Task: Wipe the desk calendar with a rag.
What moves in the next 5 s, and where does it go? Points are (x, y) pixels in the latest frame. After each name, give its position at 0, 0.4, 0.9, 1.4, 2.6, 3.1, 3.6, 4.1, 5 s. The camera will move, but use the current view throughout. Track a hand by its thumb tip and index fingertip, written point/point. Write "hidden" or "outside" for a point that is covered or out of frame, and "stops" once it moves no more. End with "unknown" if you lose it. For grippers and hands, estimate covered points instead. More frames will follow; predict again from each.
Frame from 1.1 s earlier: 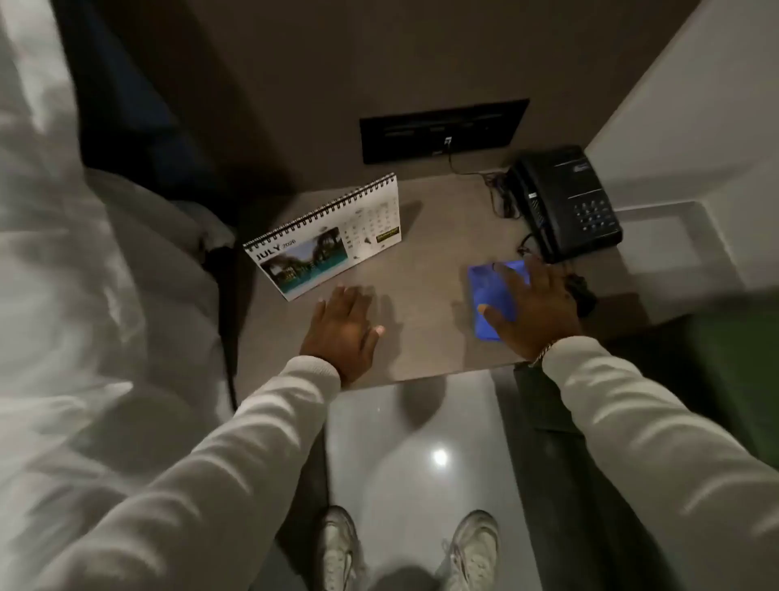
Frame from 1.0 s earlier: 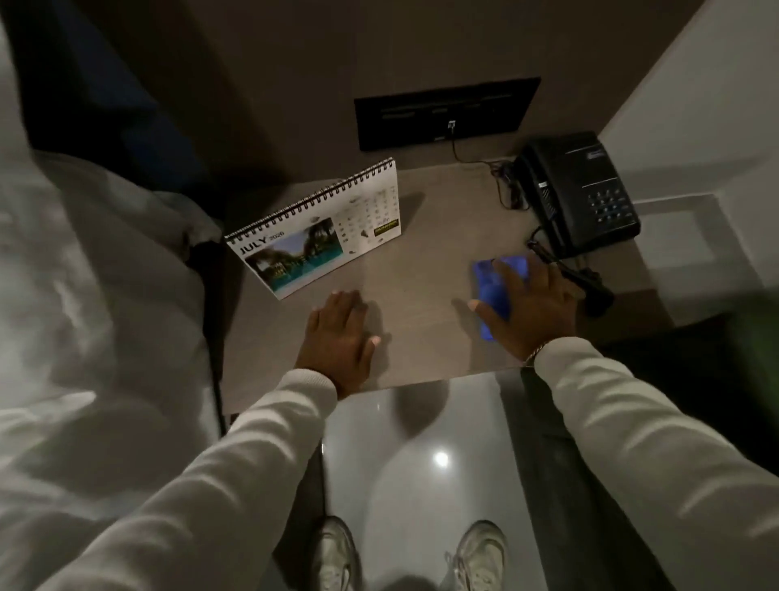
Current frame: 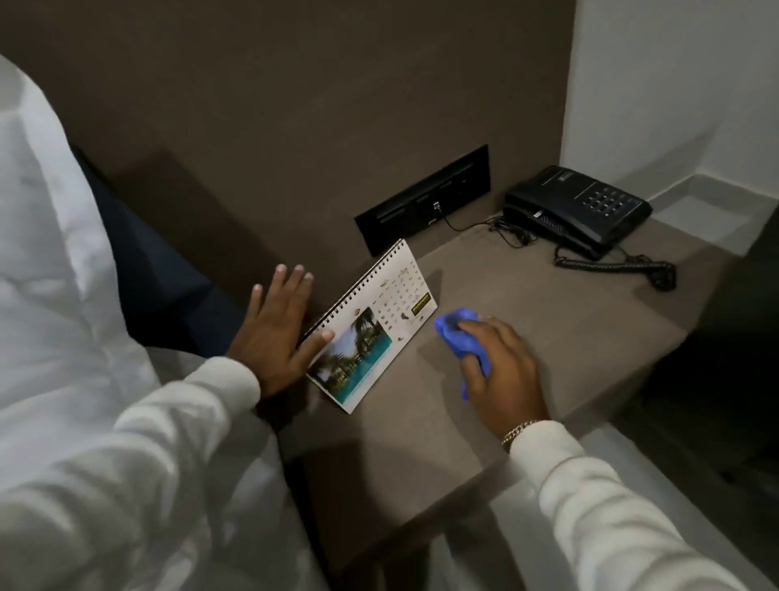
blue rag: (464, 341) (387, 329) (373, 327) (389, 296) (391, 304) (384, 317) (390, 306) (389, 288) (333, 395)
left hand: (329, 329)/(309, 271) (358, 350)/(351, 272) (359, 351)/(355, 274) (361, 353)/(357, 274) (362, 359)/(359, 276) (361, 359)/(360, 277) (360, 358)/(360, 278) (359, 359)/(360, 278) (361, 347)/(360, 281)
right hand: (476, 355)/(462, 325) (394, 347)/(389, 317) (367, 343)/(374, 307) (381, 305)/(396, 273) (374, 312)/(392, 279) (373, 325)/(385, 291) (384, 321)/(388, 285) (385, 300)/(393, 263) (319, 430)/(322, 390)

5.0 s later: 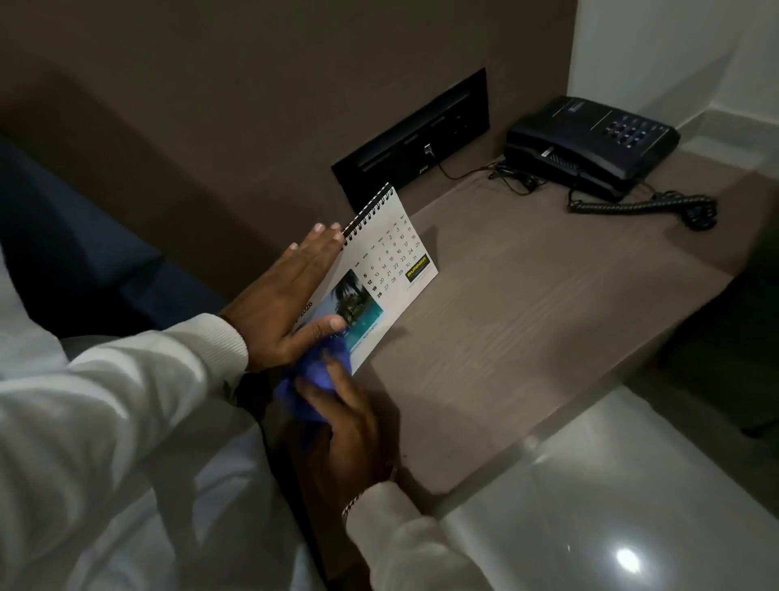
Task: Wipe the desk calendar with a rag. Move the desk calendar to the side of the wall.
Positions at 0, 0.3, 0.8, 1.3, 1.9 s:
blue rag: (315, 378) (375, 410) (559, 244) (576, 256) (576, 256)
spiral-bound desk calendar: (365, 283) (357, 291) (371, 280) (352, 272) (344, 240)
left hand: (344, 317)/(339, 239) (337, 317)/(338, 235) (355, 298)/(337, 225) (242, 295)/(217, 295) (225, 243)/(278, 257)
right hand: (303, 418)/(304, 371) (395, 415)/(377, 365) (558, 283)/(535, 252) (461, 217)/(483, 185) (378, 126)/(405, 156)

